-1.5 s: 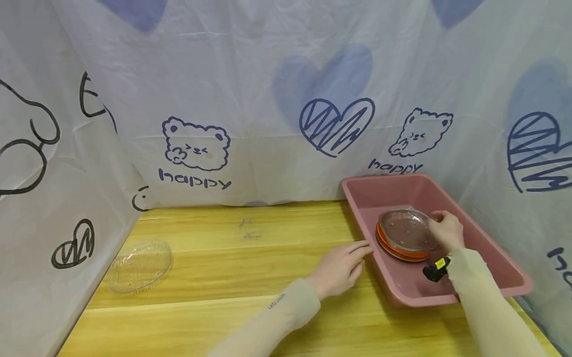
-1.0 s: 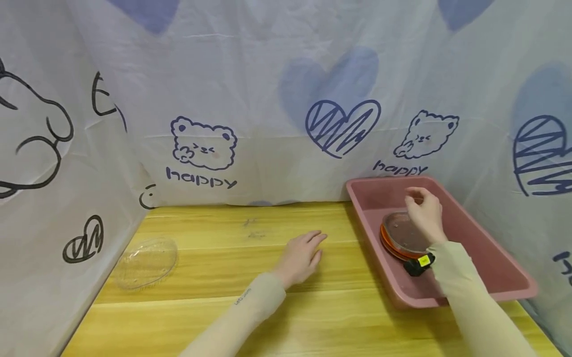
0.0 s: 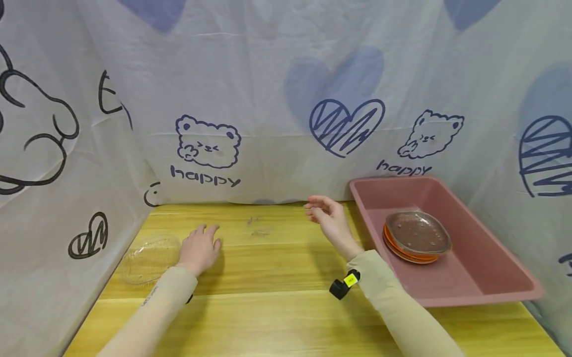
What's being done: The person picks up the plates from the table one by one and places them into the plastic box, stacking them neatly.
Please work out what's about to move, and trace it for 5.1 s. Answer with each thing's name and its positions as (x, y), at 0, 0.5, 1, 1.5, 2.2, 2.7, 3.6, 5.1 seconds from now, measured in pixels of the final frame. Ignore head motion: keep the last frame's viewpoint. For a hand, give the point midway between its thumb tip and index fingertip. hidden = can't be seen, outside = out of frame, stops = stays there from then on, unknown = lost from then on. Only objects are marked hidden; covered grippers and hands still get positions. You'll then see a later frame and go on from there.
clear plastic plate: (150, 261) (150, 261) (150, 260) (153, 260) (202, 250) (234, 255) (235, 254) (240, 257)
left hand: (221, 230) (196, 237) (193, 246) (199, 248) (237, 245) (256, 243) (217, 230) (224, 242)
right hand: (306, 202) (284, 222) (277, 232) (276, 235) (280, 237) (280, 238) (272, 244) (271, 246)

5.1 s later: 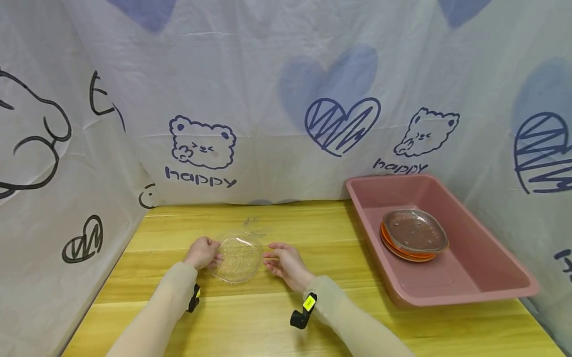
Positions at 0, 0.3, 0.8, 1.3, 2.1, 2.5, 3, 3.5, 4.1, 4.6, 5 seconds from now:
clear plastic plate: (237, 258) (240, 257) (250, 256) (266, 248) (292, 235) (295, 239) (300, 242) (302, 238) (315, 221) (341, 207) (368, 205)
left hand: (221, 243) (224, 242) (234, 246) (248, 238) (272, 228) (277, 232) (282, 235) (280, 229) (277, 213) (298, 210) (322, 215)
right hand: (268, 246) (271, 246) (284, 247) (298, 244) (312, 230) (313, 230) (311, 234) (315, 230) (327, 214) (349, 203) (374, 201)

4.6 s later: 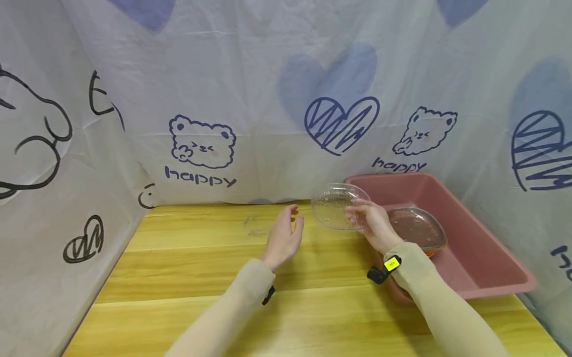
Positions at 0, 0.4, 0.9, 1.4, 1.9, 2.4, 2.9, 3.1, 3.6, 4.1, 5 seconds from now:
clear plastic plate: (341, 206) (368, 203) (395, 203) (406, 208) (411, 214) (418, 216) (416, 220) (414, 222) (415, 224) (414, 228) (413, 228)
left hand: (298, 209) (322, 213) (351, 227) (378, 246) stops
right hand: (349, 202) (374, 200) (398, 198) (408, 202) (416, 206) (422, 207) (420, 210) (424, 209) (425, 210) (430, 212) (429, 224)

